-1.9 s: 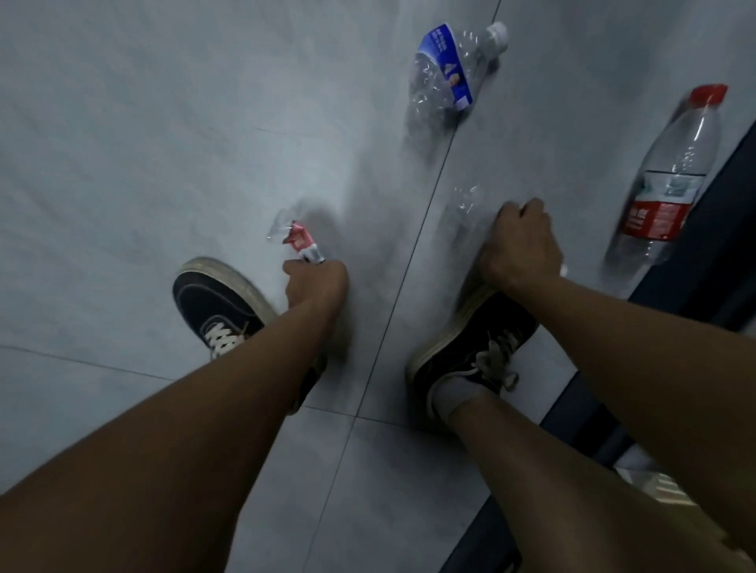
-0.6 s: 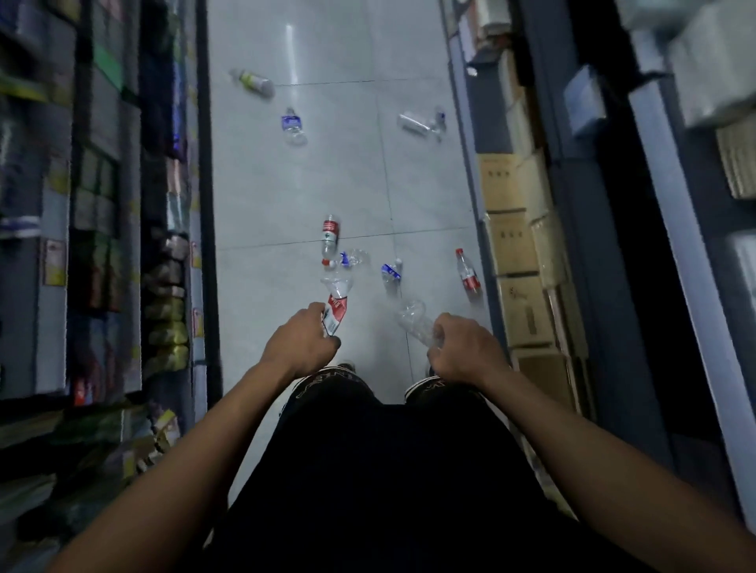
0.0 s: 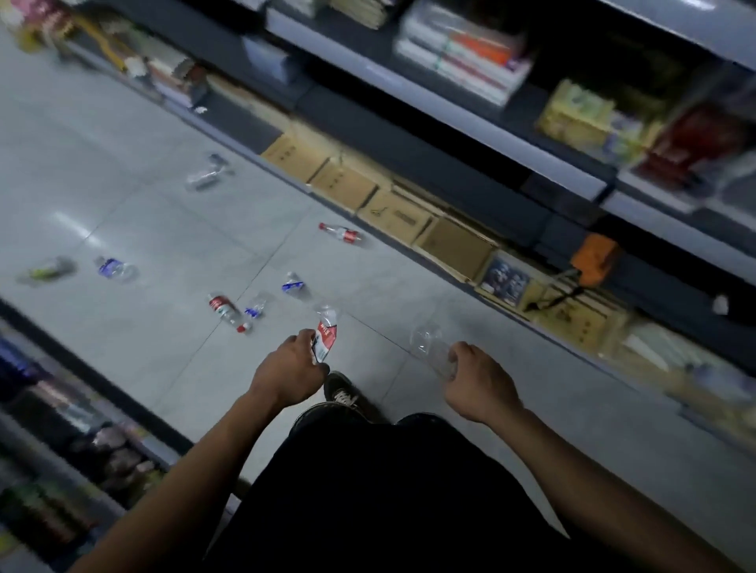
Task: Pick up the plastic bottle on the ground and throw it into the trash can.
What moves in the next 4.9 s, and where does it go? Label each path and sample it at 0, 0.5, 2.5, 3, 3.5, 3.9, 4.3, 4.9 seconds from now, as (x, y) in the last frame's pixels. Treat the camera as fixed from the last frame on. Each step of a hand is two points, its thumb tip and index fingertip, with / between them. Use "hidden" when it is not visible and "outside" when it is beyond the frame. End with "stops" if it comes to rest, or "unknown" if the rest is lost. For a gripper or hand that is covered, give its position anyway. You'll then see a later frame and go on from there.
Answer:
flattened red-label plastic bottle: (324, 337) (509, 376) outside outside outside outside outside outside
crumpled clear blue-label bottle: (437, 352) (544, 481) outside outside outside outside outside outside
left hand: (329, 367)/(321, 340) (496, 395)/(502, 373) outside outside outside outside outside outside
right hand: (454, 381)/(456, 365) (590, 535)/(595, 521) outside outside outside outside outside outside

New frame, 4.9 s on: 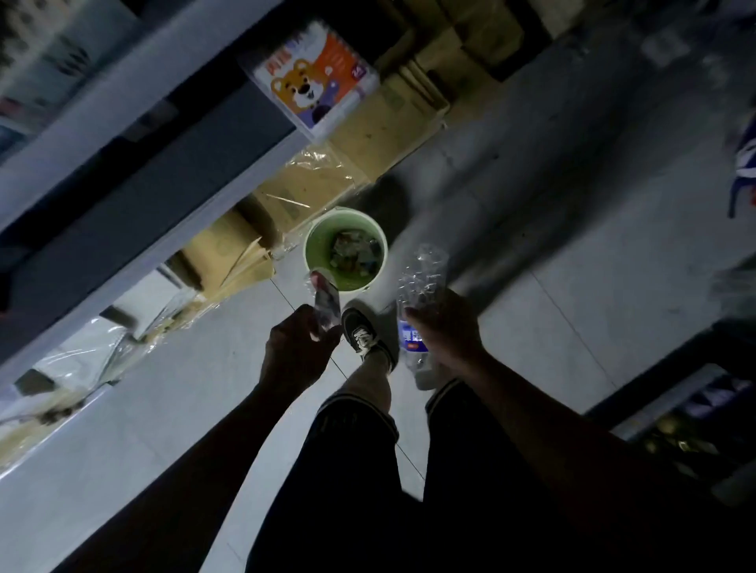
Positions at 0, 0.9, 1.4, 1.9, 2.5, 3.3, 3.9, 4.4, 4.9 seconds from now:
crumpled clear blue-label bottle: (419, 310) (346, 249) (346, 249) (346, 249) hidden hidden hidden hidden hidden
left hand: (341, 328)/(326, 329) (347, 296)/(338, 292) (377, 373)/(364, 369) (433, 565)/(417, 548) outside outside outside outside outside
right hand: (402, 310)/(416, 313) (385, 286)/(394, 287) (433, 312)/(428, 300) (447, 427)/(429, 406) outside/(434, 557) outside outside outside outside

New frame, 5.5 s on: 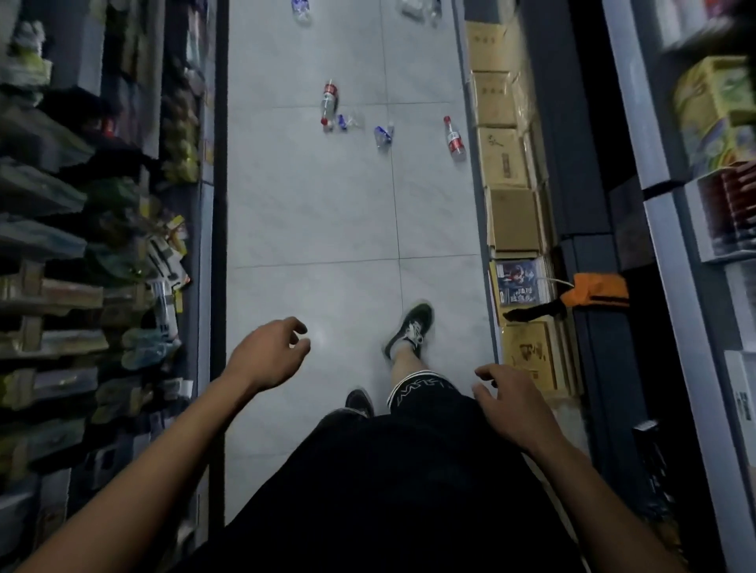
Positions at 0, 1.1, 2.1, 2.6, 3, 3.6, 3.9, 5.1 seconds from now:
squashed blue-label bottle with white cap: (384, 136) (384, 136) (384, 136) (384, 136) (390, 138) (396, 47) outside (432, 8)
red-capped water bottle: (454, 138) (454, 138) (454, 138) (454, 138) (451, 136) (431, 57) outside (436, 100)
left hand: (308, 331)/(305, 324) (304, 28)/(302, 41) (395, 15)/(390, 25) (399, 117)/(392, 110) (393, 143)/(385, 133) (403, 52)/(392, 44) outside (418, 6)/(440, 14)
right hand: (477, 376)/(477, 364) (441, 12)/(442, 18) (448, 9)/(449, 18) (437, 128)/(451, 120) (444, 148)/(457, 134) (428, 62)/(441, 63) outside (410, 81)/(426, 113)

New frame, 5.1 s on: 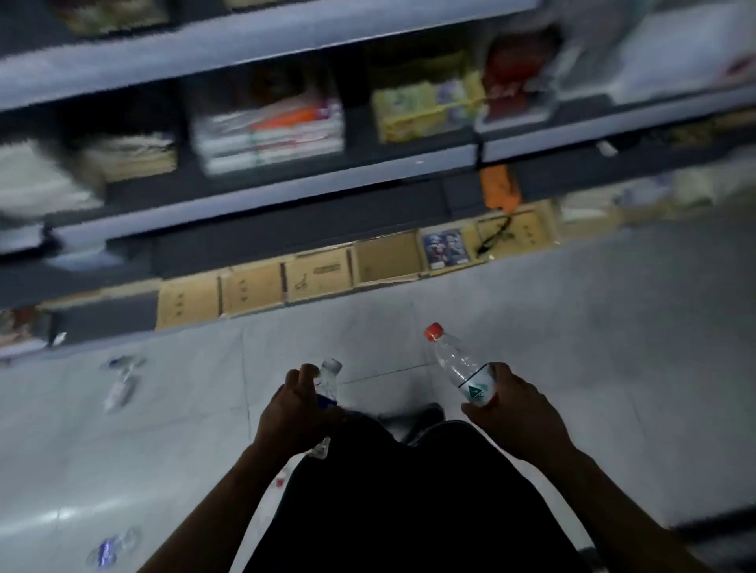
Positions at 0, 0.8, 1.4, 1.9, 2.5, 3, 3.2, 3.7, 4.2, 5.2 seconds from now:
squashed blue-label bottle with white cap: (325, 392) (471, 361) (547, 364) (626, 295) outside outside outside outside outside outside
red-capped water bottle: (467, 371) (563, 525) (658, 528) outside outside outside outside outside outside outside
left hand: (347, 411)/(319, 380) (474, 385)/(490, 353) (563, 395)/(569, 358) (668, 314)/(642, 287) outside outside outside outside outside outside
right hand: (460, 406)/(481, 380) (530, 532)/(566, 550) (637, 536)/(664, 552) outside outside outside outside outside outside outside

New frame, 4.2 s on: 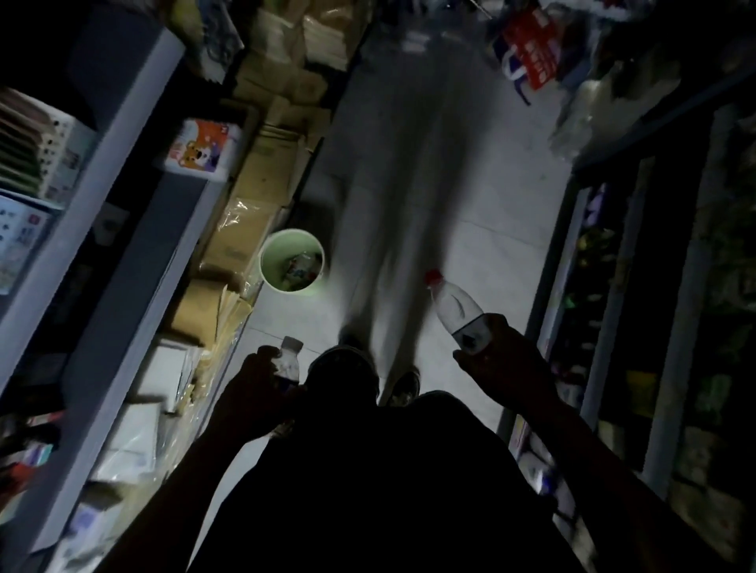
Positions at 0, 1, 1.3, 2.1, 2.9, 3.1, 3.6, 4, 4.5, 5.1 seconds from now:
squashed blue-label bottle with white cap: (286, 376) (285, 269) (296, 274) (252, 219) hidden hidden hidden hidden hidden hidden
red-capped water bottle: (462, 318) (315, 236) (304, 250) (263, 209) hidden hidden hidden hidden hidden hidden
left hand: (308, 389)/(280, 359) (285, 248)/(272, 261) (289, 258)/(291, 273) (297, 264)/(300, 267) (413, 308)/(413, 321) (454, 316)/(453, 327) (480, 343)/(479, 353) (466, 367)/(472, 372) (463, 539)/(468, 531) outside
right hand: (452, 355)/(478, 327) (302, 237)/(320, 229) (293, 248)/(312, 243) (326, 232)/(330, 231) (347, 230)/(340, 231) (378, 243)/(368, 248) (380, 286)/(370, 292) (340, 366)/(333, 372) (307, 536)/(302, 529) outside

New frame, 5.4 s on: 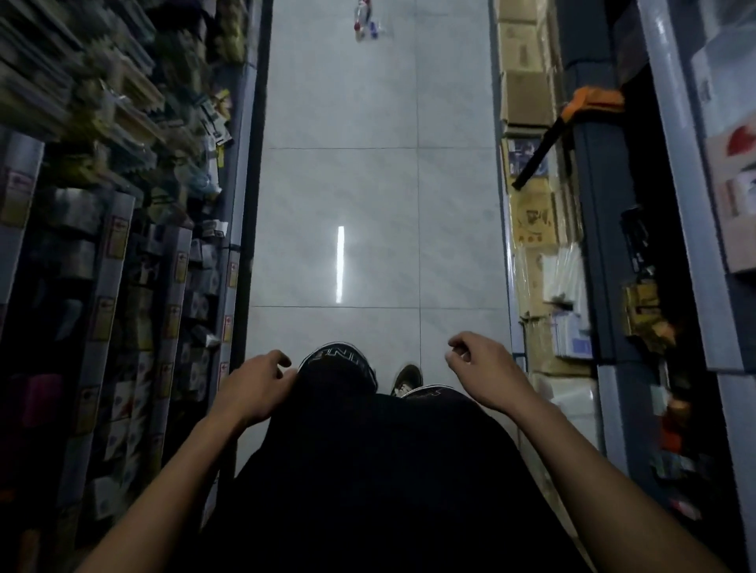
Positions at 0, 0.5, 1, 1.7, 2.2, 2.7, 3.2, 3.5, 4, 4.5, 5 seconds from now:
red-capped water bottle: (361, 18) (361, 18) (361, 18) (361, 18) (361, 18) (361, 18) (361, 18) (361, 18) (372, 15) outside outside
crushed clear bottle with torn blue label: (378, 28) (378, 28) (378, 28) (378, 28) (378, 28) (378, 28) (378, 28) (378, 28) (379, 28) outside outside
left hand: (296, 367)/(291, 364) (287, 203)/(286, 211) (330, 13)/(327, 25) outside outside outside outside outside (375, 9)/(368, 8) outside outside
right hand: (450, 352)/(450, 345) (422, 155)/(425, 159) (456, 46)/(458, 54) outside outside outside outside outside (377, 21)/(392, 25) outside outside

